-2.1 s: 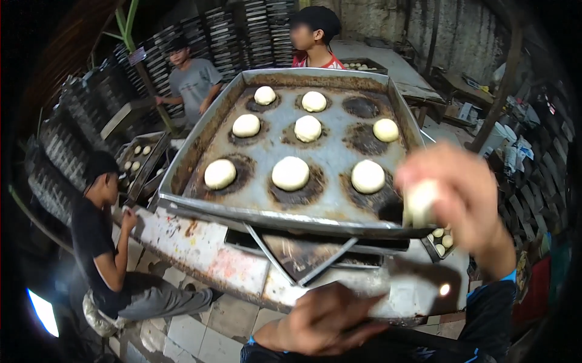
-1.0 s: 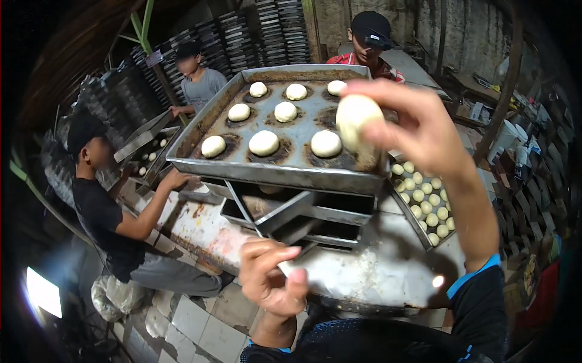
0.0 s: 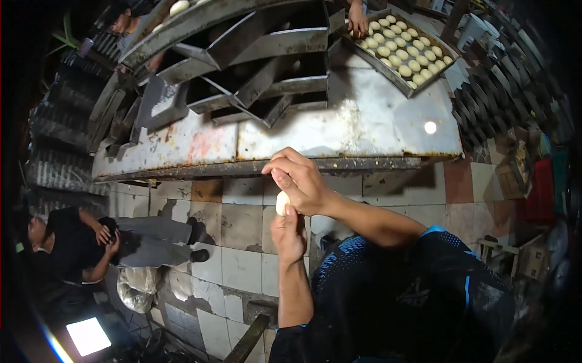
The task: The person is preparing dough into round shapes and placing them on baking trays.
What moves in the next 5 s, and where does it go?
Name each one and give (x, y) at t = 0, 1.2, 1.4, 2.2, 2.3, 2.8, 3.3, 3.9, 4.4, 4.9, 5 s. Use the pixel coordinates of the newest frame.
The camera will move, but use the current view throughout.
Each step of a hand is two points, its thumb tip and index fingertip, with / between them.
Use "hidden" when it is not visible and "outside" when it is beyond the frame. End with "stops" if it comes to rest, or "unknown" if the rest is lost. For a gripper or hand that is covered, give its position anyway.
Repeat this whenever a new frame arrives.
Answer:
pale dough ball: (283, 203) (342, 128) (338, 119) (277, 168) (266, 202) (248, 259) (388, 163) (329, 105) (325, 98) (403, 192) (410, 219)
left hand: (278, 206)/(291, 193) (337, 125)/(340, 122) (334, 119)/(336, 114) (276, 178)/(257, 149) (269, 215)/(256, 187) (242, 265)/(248, 248) (434, 165)/(399, 120) (354, 100)/(345, 96) (361, 97)/(339, 103) (418, 204)/(412, 202) (421, 229)/(416, 227)
right hand: (279, 171)/(271, 166) (356, 124)/(345, 115) (361, 134)/(344, 118) (294, 155)/(290, 141) (280, 193)/(274, 178) (258, 256)/(253, 239) (407, 167)/(401, 146) (347, 108)/(327, 79) (435, 109)/(442, 99) (449, 302)/(448, 303) (446, 334)/(447, 334)

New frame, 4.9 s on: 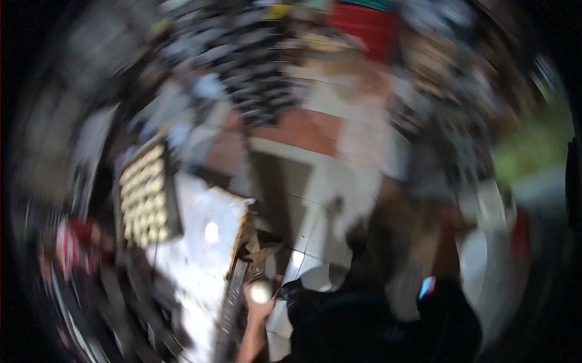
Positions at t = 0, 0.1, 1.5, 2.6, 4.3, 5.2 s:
pale dough ball: (261, 291) (299, 276) (286, 336) (323, 360) hidden (80, 342)
metal baking tray: hidden hidden (299, 163) (72, 285) (104, 297) (102, 351)
left hand: (278, 282)/(273, 287) (314, 272)/(310, 274) (294, 334)/(292, 336) (323, 356)/(326, 357) outside outside
right hand: (439, 190)/(440, 188) (475, 195)/(475, 190) (430, 213)/(410, 187) unknown

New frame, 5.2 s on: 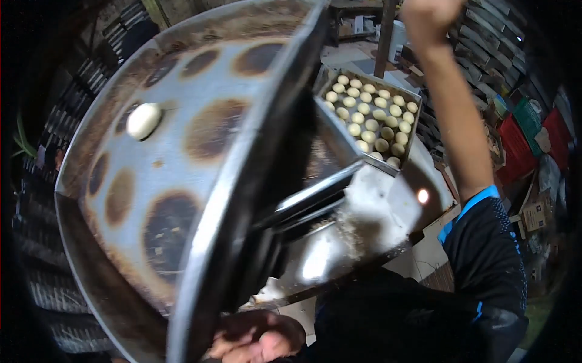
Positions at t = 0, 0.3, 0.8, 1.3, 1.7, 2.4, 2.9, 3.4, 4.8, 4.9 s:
pale dough ball: hidden (372, 137) (393, 236) (352, 357) (359, 332) (347, 267) (347, 261) (348, 260) (356, 255) (358, 251)
left hand: (281, 329)/(252, 338) (377, 277)/(362, 295) (391, 250)/(373, 232) (362, 356)/(345, 342) (343, 345)/(348, 328) (344, 274)/(333, 259) (343, 266)/(336, 255) (345, 265)/(338, 255) (351, 259)/(346, 248) (351, 257)/(346, 246)

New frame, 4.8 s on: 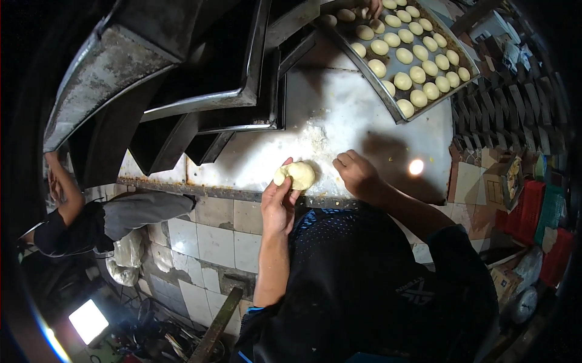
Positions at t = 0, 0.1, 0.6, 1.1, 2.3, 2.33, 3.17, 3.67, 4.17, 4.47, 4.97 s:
metal baking tray: (50, 91) (50, 91) (50, 91) (50, 91) (50, 91) (50, 91) (50, 91) (157, 2) (99, 23) stops
pale dough ball: (296, 176) (301, 173) (279, 166) (217, 235) (314, 344) (331, 347) (171, 256) (47, 81) (48, 67) (48, 67) hidden
pale dough ball: hidden hidden hidden hidden hidden hidden hidden hidden hidden (392, 60) (368, 93)
left hand: (287, 178)/(291, 162) (288, 176)/(292, 161) (272, 169)/(281, 154) (228, 245)/(205, 223) (337, 355)/(305, 340) (358, 353)/(309, 341) (244, 258)/(215, 221) (183, 174)/(160, 150) (170, 179)/(145, 172) (215, 207)/(203, 213) (332, 190)/(323, 164)
right hand: (345, 171)/(339, 165) (344, 164)/(340, 160) (299, 199)/(284, 175) (229, 239)/(226, 226) (334, 335)/(333, 346) (347, 336)/(349, 348) (173, 312)/(137, 305) (39, 105)/(53, 65) unknown

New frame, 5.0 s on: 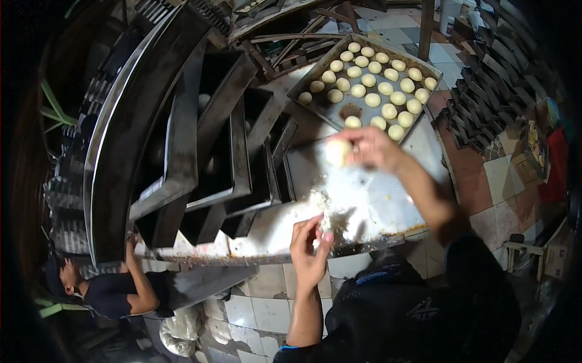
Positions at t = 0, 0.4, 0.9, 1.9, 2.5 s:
pale dough ball: (338, 152) (282, 316) (275, 316) (311, 229) (265, 293)
left hand: (332, 235)/(321, 217) (290, 321)/(262, 301) (279, 318)/(287, 305) (302, 233)/(308, 225) (266, 299)/(254, 283)
right hand: (346, 162)/(329, 141) (279, 320)/(277, 304) (262, 313)/(263, 302) (329, 216)/(323, 214) (274, 290)/(269, 283)

